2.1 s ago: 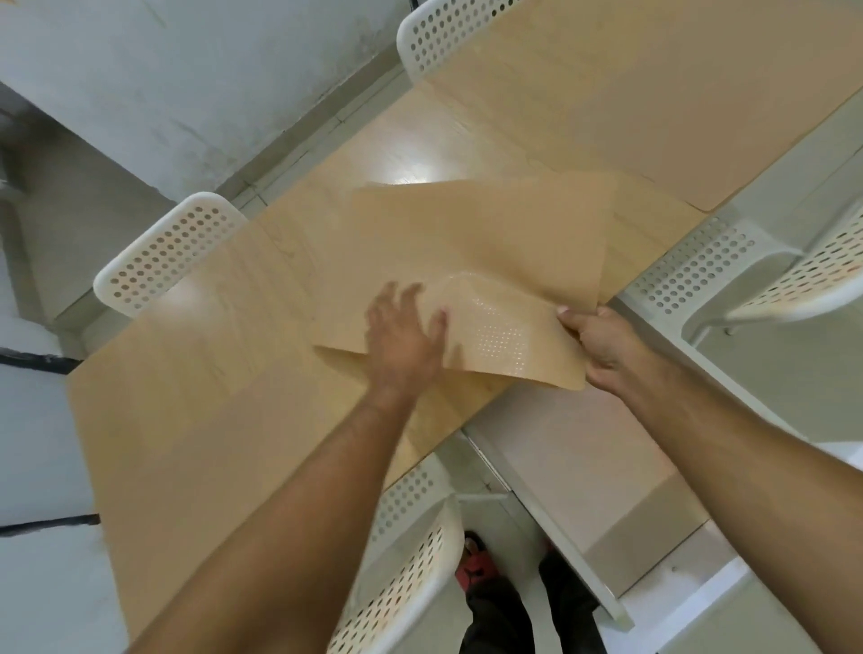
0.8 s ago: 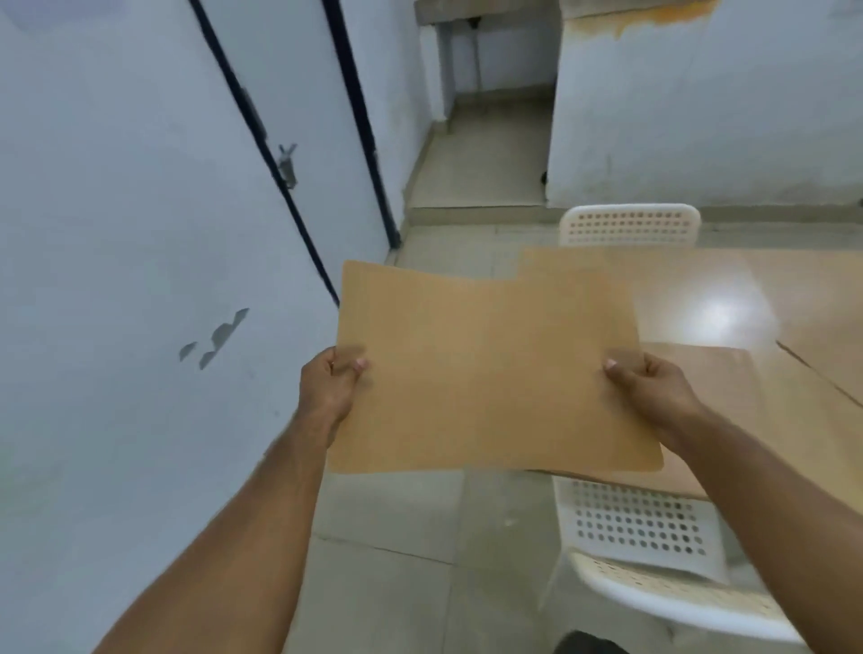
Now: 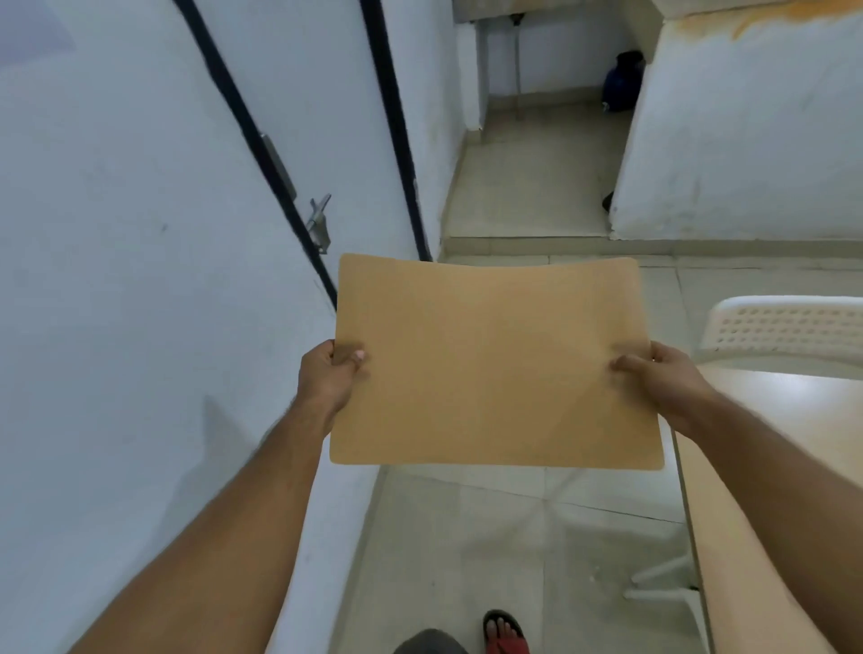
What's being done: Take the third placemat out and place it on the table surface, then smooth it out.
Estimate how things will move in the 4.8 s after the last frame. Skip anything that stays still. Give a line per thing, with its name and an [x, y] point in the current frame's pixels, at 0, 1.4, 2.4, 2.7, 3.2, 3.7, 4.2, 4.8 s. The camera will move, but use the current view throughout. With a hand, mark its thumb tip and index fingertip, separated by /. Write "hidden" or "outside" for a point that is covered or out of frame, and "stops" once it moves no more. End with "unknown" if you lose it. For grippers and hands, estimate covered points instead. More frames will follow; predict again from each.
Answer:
tan placemat: [494, 364] outside [830, 458] [825, 470] [810, 473] [805, 475] [809, 472] [816, 476]
left hand: [361, 347]/[358, 341] outside outside outside outside outside outside [779, 438]/[798, 478]
right hand: [616, 361]/[612, 347] outside [734, 418]/[710, 443] [731, 426]/[706, 451] [734, 439]/[701, 465] [755, 435]/[708, 462] [762, 440]/[715, 466] [787, 469]/[760, 508]

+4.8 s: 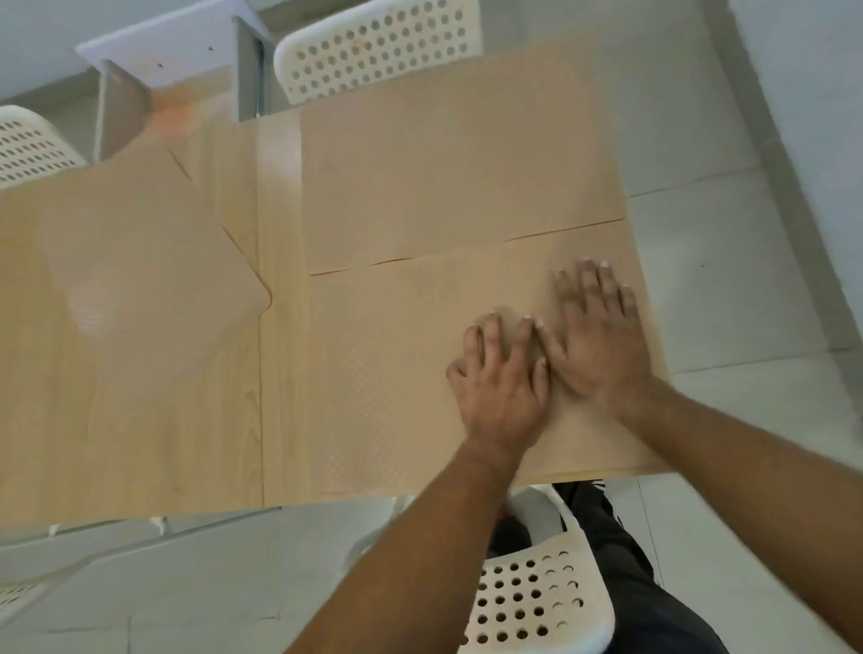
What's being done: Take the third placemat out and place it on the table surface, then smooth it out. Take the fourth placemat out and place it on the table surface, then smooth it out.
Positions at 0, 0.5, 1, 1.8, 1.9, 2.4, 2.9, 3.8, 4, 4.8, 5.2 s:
left hand: [543, 368]/[525, 326] [440, 395]/[407, 348] [413, 388]/[377, 345] [407, 316]/[376, 281] [406, 317]/[375, 284] [429, 319]/[393, 283] [333, 500]/[289, 448] outside outside [149, 376]/[161, 325] [174, 374]/[182, 328]
right hand: [545, 322]/[566, 278] [559, 391]/[580, 335] [429, 351]/[433, 295] [432, 338]/[436, 286] [464, 323]/[474, 272] [541, 306]/[562, 247] [375, 489]/[379, 395] [43, 605]/[64, 524] [55, 503]/[97, 442] [179, 344]/[233, 312] [227, 304]/[270, 286]

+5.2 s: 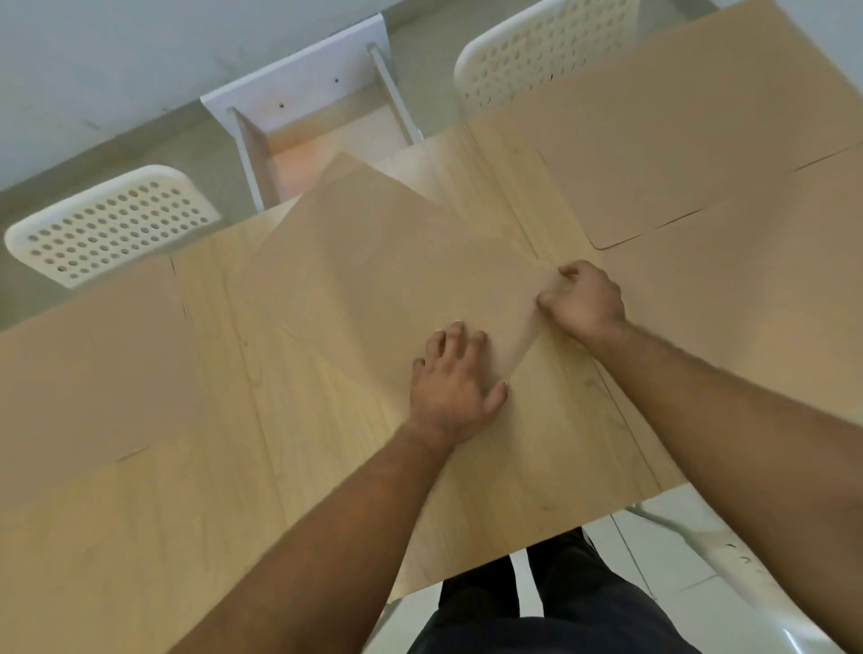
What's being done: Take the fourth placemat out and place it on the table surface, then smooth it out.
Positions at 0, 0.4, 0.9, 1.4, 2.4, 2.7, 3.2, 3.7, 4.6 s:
tan placemat: [398, 286] [410, 281] [407, 284] [387, 346] outside outside outside [148, 573] [154, 556]
left hand: [505, 382]/[477, 337] [502, 367]/[482, 333] [435, 323]/[426, 305] [209, 333]/[169, 344] outside outside outside outside outside
right hand: [538, 295]/[562, 270] [512, 314]/[523, 302] [482, 338]/[476, 331] [481, 370]/[462, 356] [219, 635]/[214, 617] outside outside/[137, 643] [178, 558]/[216, 521] [155, 565]/[192, 516]

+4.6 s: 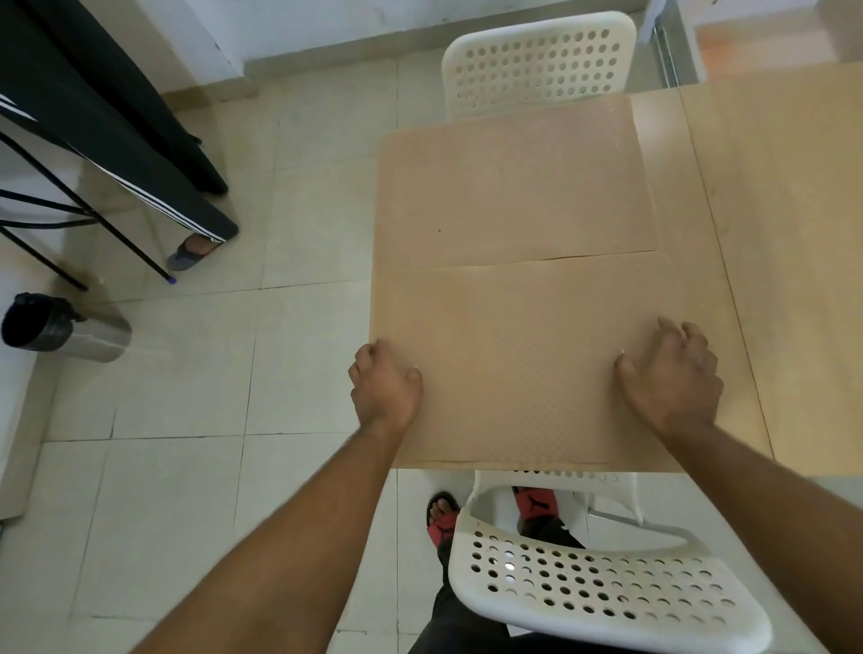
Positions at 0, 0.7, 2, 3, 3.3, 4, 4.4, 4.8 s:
left hand: [412, 368]/[387, 351] [414, 380]/[381, 352] [561, 381]/[546, 337] [445, 397]/[421, 354] [450, 337]/[427, 298] [445, 325]/[424, 287] [449, 319]/[422, 273] [307, 347]/[278, 292]
right hand: [621, 353]/[665, 323] [607, 365]/[640, 330] [600, 388]/[627, 343] [468, 335]/[479, 292] [466, 337]/[477, 293] [587, 305]/[614, 269] [550, 335]/[570, 281] [359, 338]/[382, 246]

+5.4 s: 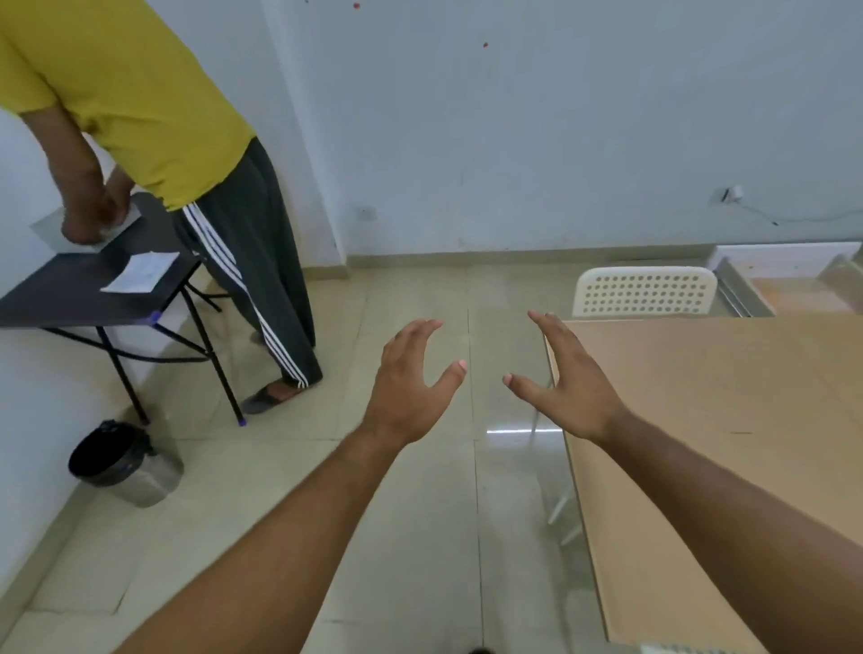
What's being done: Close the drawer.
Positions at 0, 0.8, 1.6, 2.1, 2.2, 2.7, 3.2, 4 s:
white drawer: [796, 286] [796, 286] [796, 286] [796, 286] [796, 286] [796, 286] [796, 286] [821, 317]
left hand: [460, 360]/[440, 319] [460, 126]/[454, 101] [611, 63]/[617, 46] [731, 59]/[743, 47] [755, 66]/[770, 54] [825, 138]/[849, 143] [822, 215]/[791, 231] outside/[836, 285]
right hand: [505, 376]/[532, 309] [483, 134]/[502, 102] [626, 76]/[654, 58] [750, 66]/[787, 53] [771, 73]/[810, 62] [814, 145]/[827, 162] [754, 230]/[743, 234] [794, 268]/[794, 268]

